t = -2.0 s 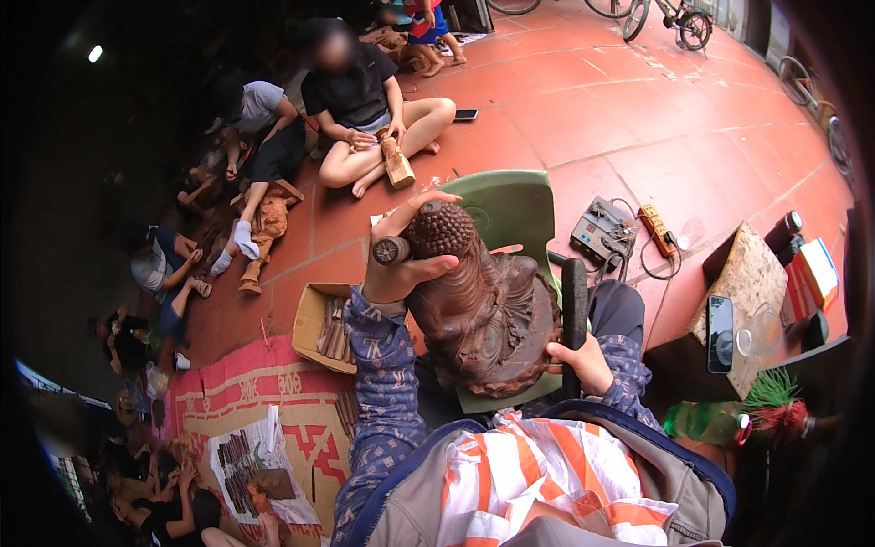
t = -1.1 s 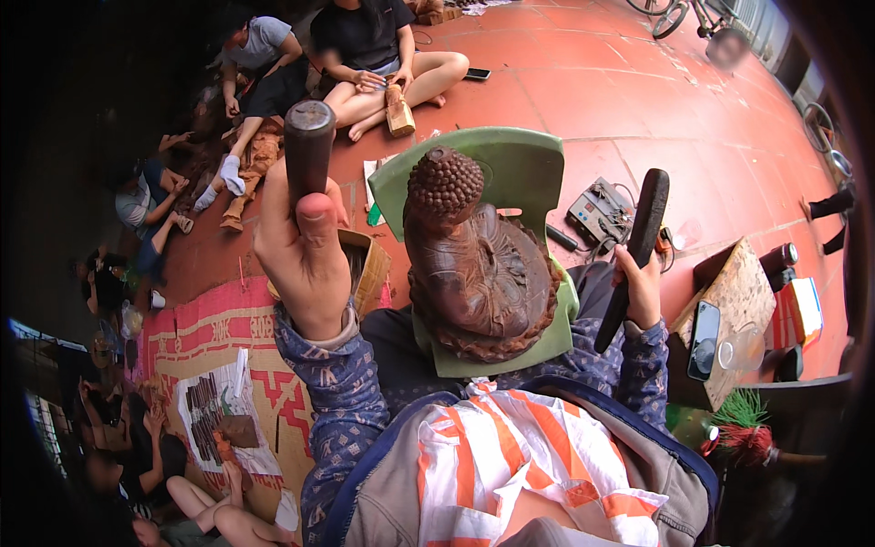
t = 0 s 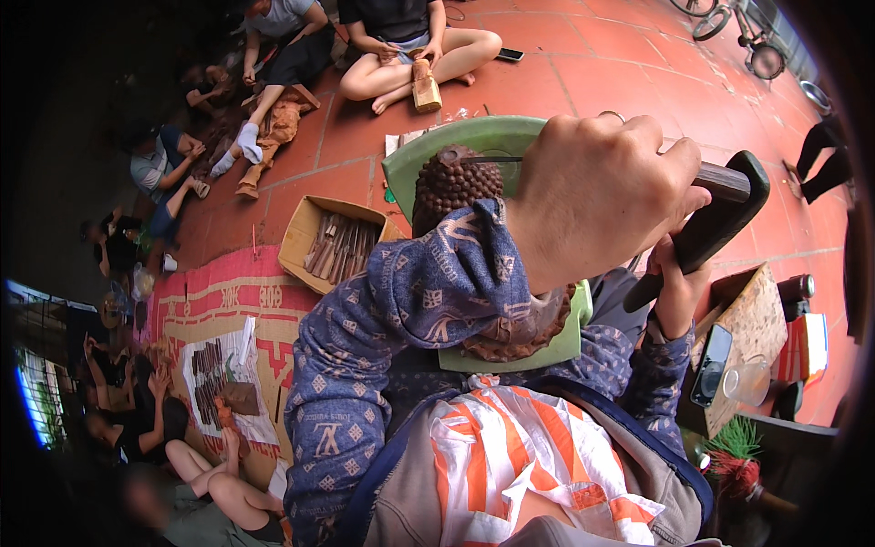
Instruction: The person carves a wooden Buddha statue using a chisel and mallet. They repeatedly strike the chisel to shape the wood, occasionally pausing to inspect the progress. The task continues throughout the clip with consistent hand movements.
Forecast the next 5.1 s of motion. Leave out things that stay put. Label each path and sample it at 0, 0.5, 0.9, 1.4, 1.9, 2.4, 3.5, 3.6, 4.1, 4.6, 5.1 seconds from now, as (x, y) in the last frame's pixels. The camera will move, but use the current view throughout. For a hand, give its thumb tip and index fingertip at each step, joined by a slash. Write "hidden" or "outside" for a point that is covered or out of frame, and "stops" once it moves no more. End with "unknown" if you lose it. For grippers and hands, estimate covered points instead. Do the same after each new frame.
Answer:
wood-handled chisel: (704, 176) (694, 165) (706, 174) (728, 210) (742, 254) (728, 278) (695, 122) (694, 122) (720, 133) (735, 106) (811, 177)
flat black wooden mallet: (704, 232) (693, 222) (713, 237) (740, 270) (772, 301) (765, 249) (716, 183) (718, 183) (741, 195) (785, 171) (820, 120)
left hand: (683, 206)/(660, 171) (670, 192)/(649, 162) (682, 205)/(661, 171) (697, 239)/(675, 194) (704, 276)/(692, 218) (686, 288)/(693, 227) (674, 153)/(651, 128) (674, 154)/(651, 129) (690, 169)/(669, 131) (705, 148)/(689, 85) (725, 199)/(743, 116)
right hand: (662, 235)/(667, 235) (650, 233)/(658, 230) (665, 245)/(674, 239) (688, 255)/(696, 250) (706, 277)/(730, 255) (689, 262)/(710, 239) (673, 199)/(680, 195) (672, 198)/(679, 194) (694, 201)/(702, 195) (730, 184)/(740, 176) (759, 179)/(763, 160)

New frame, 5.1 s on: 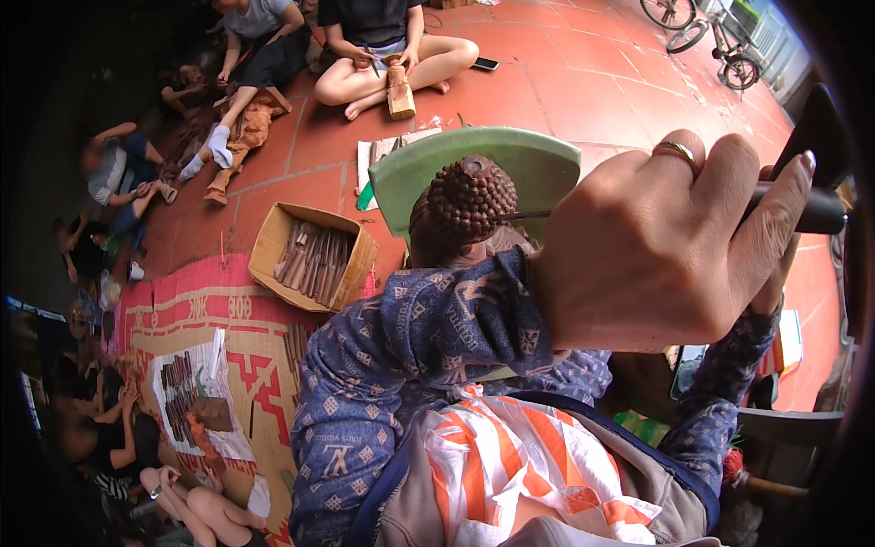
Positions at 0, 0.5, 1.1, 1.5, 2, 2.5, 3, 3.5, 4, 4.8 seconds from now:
wood-handled chisel: (807, 209) (734, 257) (722, 310) (735, 290) (759, 222) (766, 186) (769, 134) (795, 243) (754, 242) (754, 257)
flat black wooden mallet: (809, 148) (777, 263) (767, 318) (781, 326) (778, 278) (789, 245) (814, 215) (832, 198) (802, 232) (780, 221)
left hand: (730, 223)/(755, 154) (700, 283)/(700, 224) (673, 320)/(700, 253) (689, 307)/(705, 238) (721, 258)/(723, 172) (744, 222)/(717, 149) (748, 186)/(726, 96) (716, 267)/(747, 203) (721, 265)/(699, 223) (720, 266)/(694, 230)
right hand: (746, 199)/(751, 181) (706, 269)/(723, 250) (693, 291)/(713, 275) (690, 284)/(721, 269) (724, 258)/(742, 244) (734, 240)/(743, 240) (757, 216)/(767, 208) (763, 230)/(779, 210) (751, 247)/(760, 228) (724, 254)/(731, 229)

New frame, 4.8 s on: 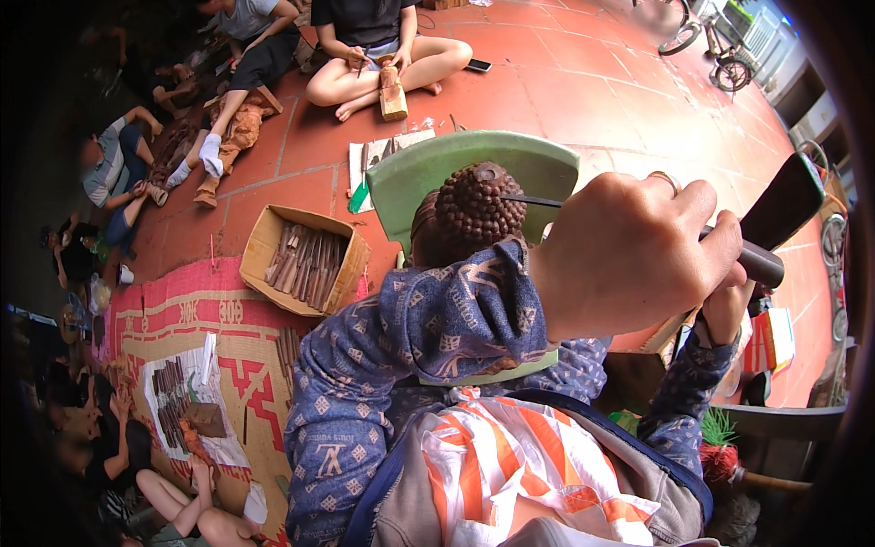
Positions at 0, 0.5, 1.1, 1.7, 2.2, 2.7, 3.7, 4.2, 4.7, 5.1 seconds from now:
wood-handled chisel: (748, 257) (744, 221) (759, 195) (765, 141) (759, 110) (553, 212) (720, 324) (731, 342) (725, 333) (732, 311)
flat black wooden mallet: (768, 219) (764, 227) (767, 244) (804, 204) (809, 179) (783, 254) (771, 352) (785, 354) (774, 343) (781, 328)
left hand: (715, 267)/(690, 233) (712, 247)/(683, 211) (735, 221)/(697, 185) (751, 174)/(712, 128) (748, 147)/(706, 102) (672, 327)/(697, 284) (677, 329)/(690, 274) (685, 339)/(698, 283) (680, 331)/(689, 279) (686, 320)/(698, 267)
right hand: (714, 251)/(720, 227) (711, 242)/(714, 230) (722, 230)/(730, 222) (753, 207)/(762, 197) (755, 200)/(765, 185) (723, 242)/(737, 241) (708, 302)/(732, 285) (732, 282)/(744, 288) (708, 301)/(740, 279) (716, 274)/(740, 277)

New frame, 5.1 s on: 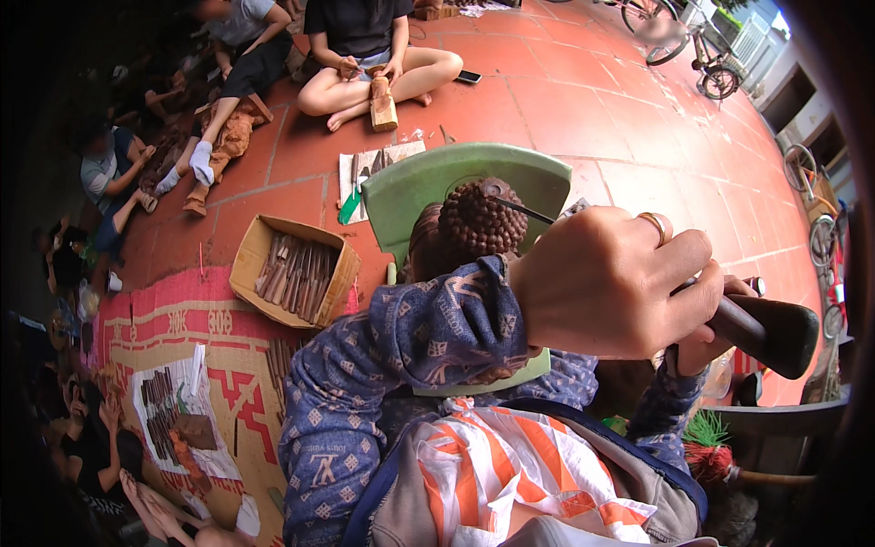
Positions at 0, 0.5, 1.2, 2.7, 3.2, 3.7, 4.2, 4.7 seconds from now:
wood-handled chisel: (725, 316) (753, 277) (756, 215) (715, 323) (726, 339) (720, 360) (582, 389) (416, 176)
flat black wooden mallet: (771, 330) (795, 318) (776, 265) (758, 346) (776, 368) (770, 382) (663, 311) (541, 316)
dark wooden Buddha statue: (465, 249) (465, 249) (465, 249) (465, 249) (465, 249) (465, 249) (465, 249) (484, 321)
left hand: (681, 326)/(692, 276) (702, 305)/(716, 237) (732, 252)/(708, 194) (673, 337)/(690, 274) (686, 357)/(696, 285) (682, 381)/(700, 305) (542, 346)/(564, 324) (447, 215)/(447, 175)
right hand: (706, 281)/(730, 283) (721, 283)/(751, 267) (721, 260)/(735, 248) (686, 309)/(703, 297) (714, 323)/(725, 309) (723, 335)/(733, 318) (609, 322)/(617, 325) (511, 343)/(515, 328)

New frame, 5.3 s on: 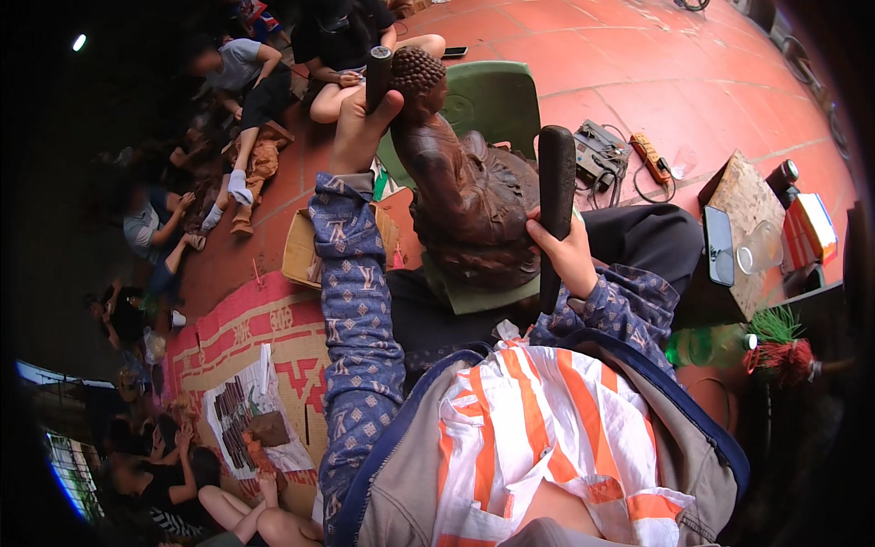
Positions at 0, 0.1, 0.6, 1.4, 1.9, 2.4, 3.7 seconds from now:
wood-handled chisel: (377, 79) (381, 77) (393, 78) (397, 79) (404, 91) (420, 122) (620, 16)
flat black wooden mallet: (555, 205) (558, 204) (565, 205) (568, 205) (567, 204) (582, 163) (693, 93)
dark wooden Buddha statue: (469, 189) (470, 186) (460, 193) (456, 199) (463, 186) (473, 161) (425, 101)
left hand: (399, 90)/(413, 86) (399, 91)/(413, 89) (423, 89)/(426, 77) (432, 92)/(429, 74) (436, 102)/(428, 85) (460, 135)/(418, 94) (610, 53)/(573, 23)
right hand: (529, 223)/(532, 217) (531, 223)/(534, 216) (539, 225)/(542, 214) (542, 221)/(541, 211) (540, 228)/(541, 215) (562, 177)/(555, 177) (637, 110)/(645, 86)

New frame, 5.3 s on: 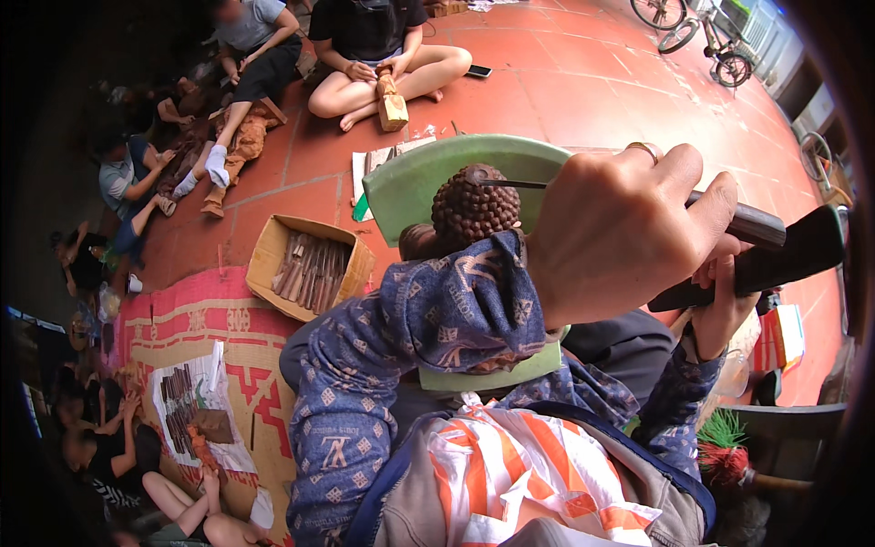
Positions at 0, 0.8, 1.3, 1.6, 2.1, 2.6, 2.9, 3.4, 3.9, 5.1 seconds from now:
wood-handled chisel: (742, 222) (751, 237) (745, 243) (761, 232) (764, 201) (776, 155) (769, 113) (806, 200) (739, 211) (728, 179)
flat black wooden mallet: (759, 268) (757, 275) (751, 281) (768, 280) (785, 252) (817, 213) (817, 196) (830, 208) (769, 224) (737, 222)
left hand: (706, 248)/(687, 204) (708, 265)/(702, 205) (700, 268)/(697, 208) (715, 258)/(715, 184) (731, 233)/(724, 152) (748, 202)/(731, 113) (737, 158)/(716, 80) (724, 220)/(751, 158) (709, 234)/(685, 197) (699, 202)/(672, 173)
right hand: (719, 255)/(722, 251) (715, 262)/(718, 247) (705, 267)/(708, 260) (719, 262)/(725, 259) (734, 245)/(741, 246) (765, 224)/(773, 219) (769, 204)/(778, 204) (781, 209)/(786, 194) (720, 238)/(725, 230) (700, 233)/(705, 227)

